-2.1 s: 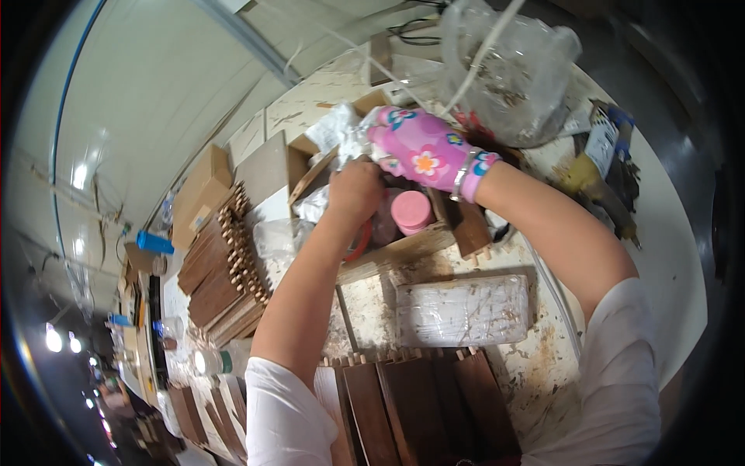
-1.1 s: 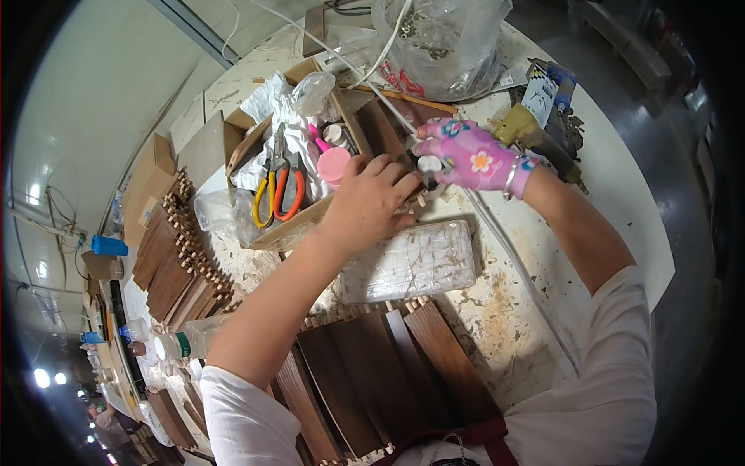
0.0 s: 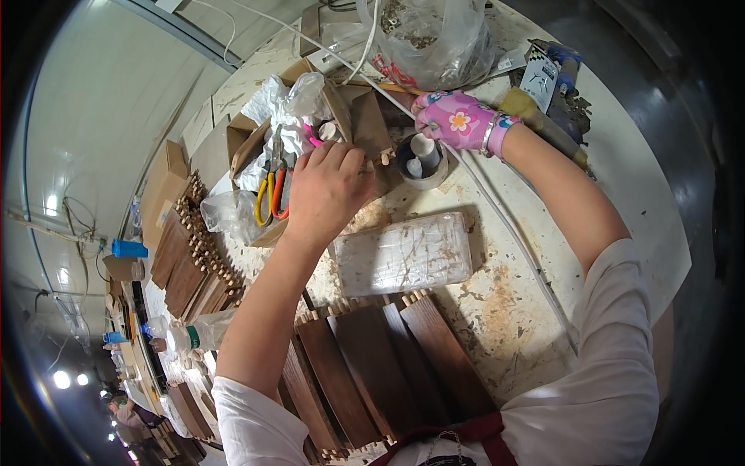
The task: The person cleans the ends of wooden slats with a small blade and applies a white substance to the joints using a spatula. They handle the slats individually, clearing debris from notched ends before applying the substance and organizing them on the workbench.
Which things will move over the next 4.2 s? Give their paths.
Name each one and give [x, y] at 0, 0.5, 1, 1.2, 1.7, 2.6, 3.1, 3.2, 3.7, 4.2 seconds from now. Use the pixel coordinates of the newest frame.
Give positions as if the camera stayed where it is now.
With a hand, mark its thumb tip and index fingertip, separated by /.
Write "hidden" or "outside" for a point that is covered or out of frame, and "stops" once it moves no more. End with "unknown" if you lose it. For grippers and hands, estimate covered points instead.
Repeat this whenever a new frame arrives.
open cardboard box: [297, 151] [297, 151] [297, 151] [292, 166] [287, 165] [293, 160] [312, 162] [297, 172] [315, 293] [596, 365]
pink-lidded jar: [324, 165] [324, 165] [324, 165] [324, 165] [324, 165] [308, 149] [342, 140] [320, 144] [503, 381] [625, 420]
scissors with yellow and orange handles: [274, 181] [274, 181] [274, 181] [274, 181] [292, 165] [261, 176] [287, 168] [265, 179] [309, 383] [583, 418]
crumpled white cloth: [270, 122] [270, 122] [270, 122] [270, 122] [270, 122] [268, 121] [287, 118] [267, 124] [304, 151] [611, 320]
small clear plastic bag: [305, 93] [305, 93] [305, 93] [305, 93] [305, 93] [297, 88] [316, 90] [296, 95] [474, 160] [669, 312]
crumpled clear plastic wrap: [231, 214] [231, 214] [265, 218] [270, 227] [266, 233] [237, 223] [234, 224] [212, 232] [235, 410] [511, 442]
left hand: [365, 176]/[360, 153] [323, 183]/[304, 162] [304, 242]/[282, 236] [313, 248]/[291, 243] [320, 173]/[289, 167] [275, 222]/[265, 202] [280, 232]/[269, 223] [255, 241]/[247, 232] [324, 449]/[317, 451] [522, 464]/[540, 459]
right hand: [430, 137]/[422, 128] [393, 108]/[378, 92] [333, 225]/[313, 203] [340, 226]/[320, 203] [342, 228]/[323, 201] [311, 120]/[319, 97] [354, 111]/[359, 108] [350, 113]/[343, 108] [495, 166]/[476, 131] [651, 360]/[653, 343]

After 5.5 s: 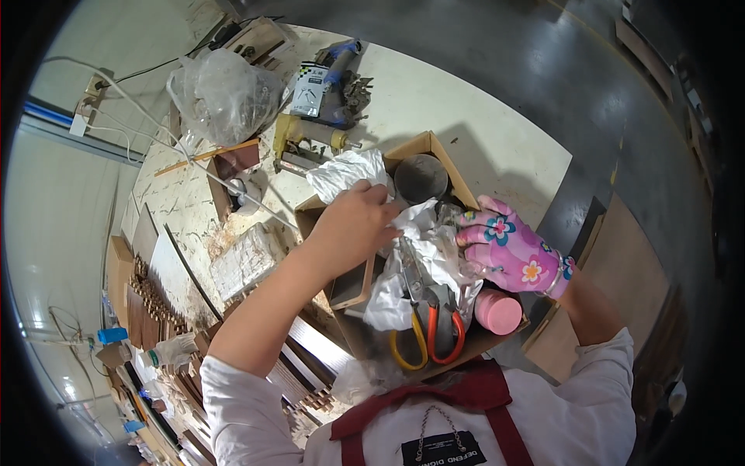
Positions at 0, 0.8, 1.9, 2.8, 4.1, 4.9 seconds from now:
pink-lidded jar: [497, 312] [497, 312] [497, 312] [494, 306] [553, 248] [524, 292]
scissors with yellow and orange handles: [424, 312] [424, 312] [424, 312] [426, 311] [417, 271] [436, 263]
crumpled white cloth: [396, 227] [385, 244] [388, 255] [372, 228] stops
small clear plastic bag: [456, 217] [466, 209] [449, 208] [446, 198] stops
small bottle of brown filler: hidden [464, 252] [464, 252] [464, 252] [464, 252] [441, 237]
left hand: [390, 238]/[393, 213] [335, 222]/[345, 211] [369, 249]/[358, 249] [421, 356]/[451, 320] [470, 311]/[476, 295] [482, 283]/[481, 270]
right hand: [479, 265]/[469, 255] [487, 221]/[492, 200] [464, 213]/[455, 198] [503, 329]/[486, 291] [573, 282]/[576, 210] [544, 316]/[542, 262]

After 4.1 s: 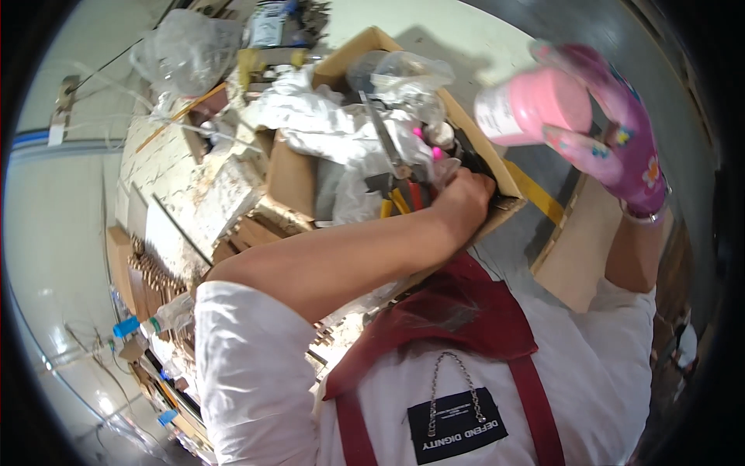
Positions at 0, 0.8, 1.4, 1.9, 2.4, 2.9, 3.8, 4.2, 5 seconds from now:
open cardboard box: [384, 151] [384, 151] [384, 151] [384, 151] [384, 151] [384, 148] [177, 232] [135, 191] [178, 170]
pink-lidded jar: [533, 107] [515, 175] [497, 181] [479, 197] [479, 190] [479, 190] [212, 226] [149, 163] [189, 153]
scissors with yellow and orange handles: [398, 175] [416, 163] [392, 219] [392, 219] [392, 219] [392, 219] [178, 285] [136, 203] [173, 181]
crumpled white cloth: [338, 128] [338, 128] [338, 128] [338, 128] [338, 128] [338, 128] [129, 231] [106, 201] [147, 178]
small clear plastic bag: [410, 77] [410, 77] [410, 77] [410, 77] [410, 77] [410, 77] [84, 208] [95, 170] [144, 145]
crumpled clear plastic wrap: [353, 297] [353, 297] [353, 297] [353, 297] [353, 297] [364, 268] [210, 352] [148, 250] [173, 220]
small bottle of brown filler: [440, 135] [407, 117] [382, 105] [370, 175] [552, 133] [530, 142] [371, 126] [387, 198] [366, 232]
small white bottle cap: [441, 134] hidden hidden [345, 175] [561, 122] [535, 135] [373, 113] [379, 195] [353, 232]
left hand: [462, 214]/[468, 197] [471, 181]/[468, 169] [396, 131]/[383, 98] [359, 192]/[346, 164] [288, 223]/[288, 212] [343, 219]/[334, 203] [173, 313]/[183, 303] [131, 243]/[134, 240] [156, 213]/[155, 213]
right hand: [566, 139]/[545, 53] [543, 197]/[526, 130] [513, 205]/[501, 146] [461, 204]/[445, 137] [534, 143]/[535, 117] [517, 150]/[512, 131] [345, 167]/[333, 124] [367, 227]/[364, 199] [353, 256]/[348, 230]

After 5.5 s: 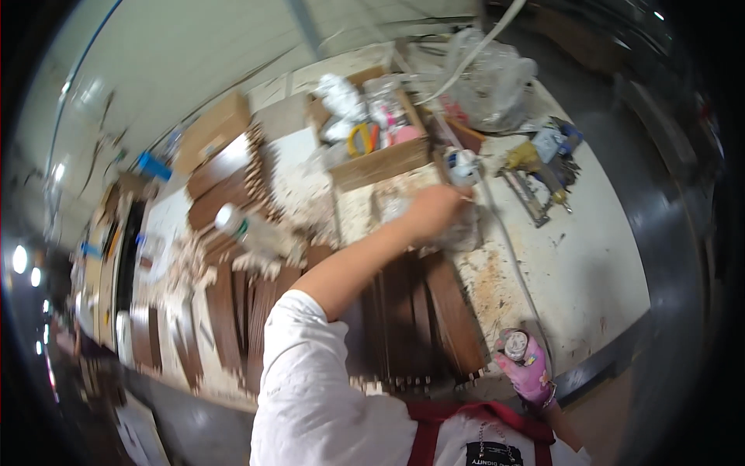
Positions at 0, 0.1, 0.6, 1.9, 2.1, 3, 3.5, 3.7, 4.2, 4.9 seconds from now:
small bottle of brown filler: [516, 345] [518, 346] [441, 375] [180, 389] [179, 377] [155, 379] [152, 374] [150, 376] [156, 380] [160, 370]
small white bottle cap: [517, 343] [519, 343] [442, 372] [178, 388] [177, 376] [150, 371] [138, 369] [144, 373] [142, 375] [144, 341]
left hand: [459, 206]/[465, 199] [476, 239]/[480, 233] [407, 394]/[406, 388] [186, 396]/[183, 381] [181, 388]/[175, 368] [151, 380]/[147, 370] [141, 376]/[138, 361] [144, 379]/[144, 368] [143, 382]/[142, 370] [145, 348]/[145, 339]
right hand: [494, 361]/[503, 337] [499, 361]/[507, 336] [436, 400]/[426, 370] [182, 402]/[179, 383] [177, 390]/[179, 372] [154, 386]/[155, 378] [149, 381]/[152, 367] [149, 383]/[152, 370] [152, 384]/[155, 373] [156, 376]/[158, 363]

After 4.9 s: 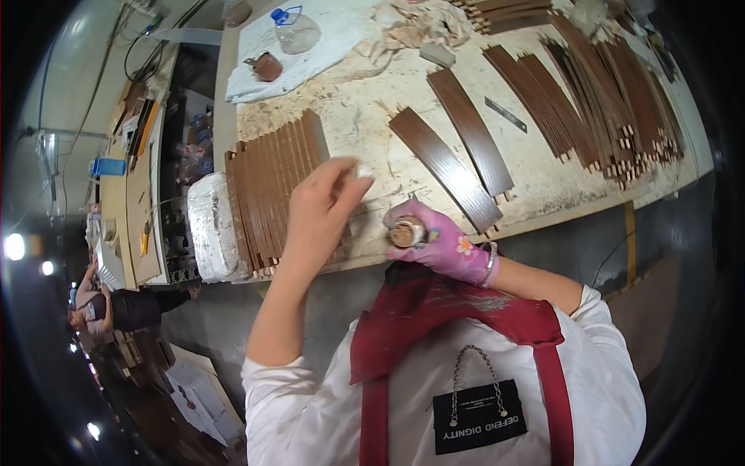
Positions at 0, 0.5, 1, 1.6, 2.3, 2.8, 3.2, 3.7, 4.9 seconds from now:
small bottle of brown filler: [405, 234] [445, 214] [459, 226] [339, 213] [307, 213] [288, 213] [291, 209] [296, 204] [388, 216]
small white bottle cap: [362, 172] [390, 167] [401, 182] [397, 183] stops
brown-stained spatula: [251, 63] [251, 63] [251, 63] [251, 63] [251, 59] [251, 55] [244, 49] [257, 51] [273, 42]
flat metal blade: [505, 114] [505, 114] [505, 114] [505, 114] hidden hidden hidden hidden [494, 104]
left hand: [369, 187]/[357, 170] [390, 178]/[387, 161] [408, 188]/[395, 169] [351, 223]/[335, 195] unknown
right hand: [389, 258]/[388, 223] [423, 236]/[423, 204] [449, 253]/[439, 223] [362, 218]/[347, 193] [261, 59]/[257, 57] [254, 44]/[253, 43] [251, 36]/[253, 32] [267, 42]/[266, 37] [511, 120]/[513, 116]

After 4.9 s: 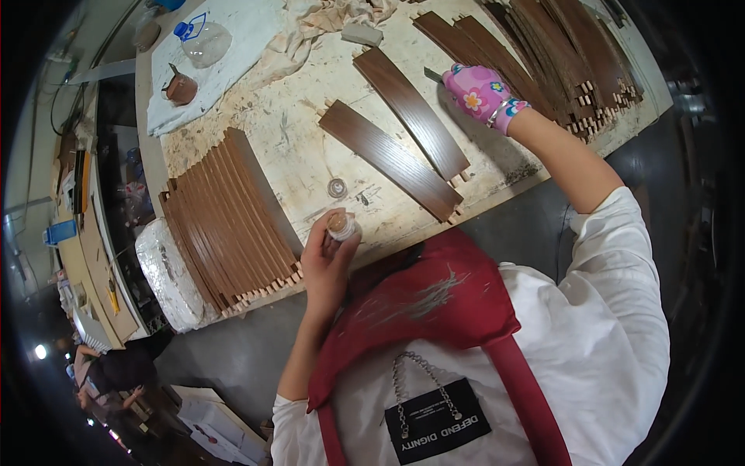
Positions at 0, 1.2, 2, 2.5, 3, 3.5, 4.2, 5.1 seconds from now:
small bottle of brown filler: [340, 226] [403, 205] [407, 207] [410, 211] [413, 207] [410, 207] [415, 207] [409, 205]
flat metal blade: [434, 76] [436, 200] [441, 195] [440, 205] [443, 197] stops
left hand: [354, 237]/[340, 210] [403, 218]/[397, 186] [414, 219]/[403, 189] [416, 224]/[409, 193] [417, 221]/[413, 188] [420, 222]/[412, 189] [422, 220]/[416, 188] [416, 218]/[410, 185]
right hand: [455, 89]/[457, 85] [473, 201]/[441, 188] [460, 188]/[441, 188] [471, 197]/[439, 191] [456, 190]/[437, 191] [468, 187]/[445, 180] [467, 196]/[445, 186] [460, 192]/[440, 189]

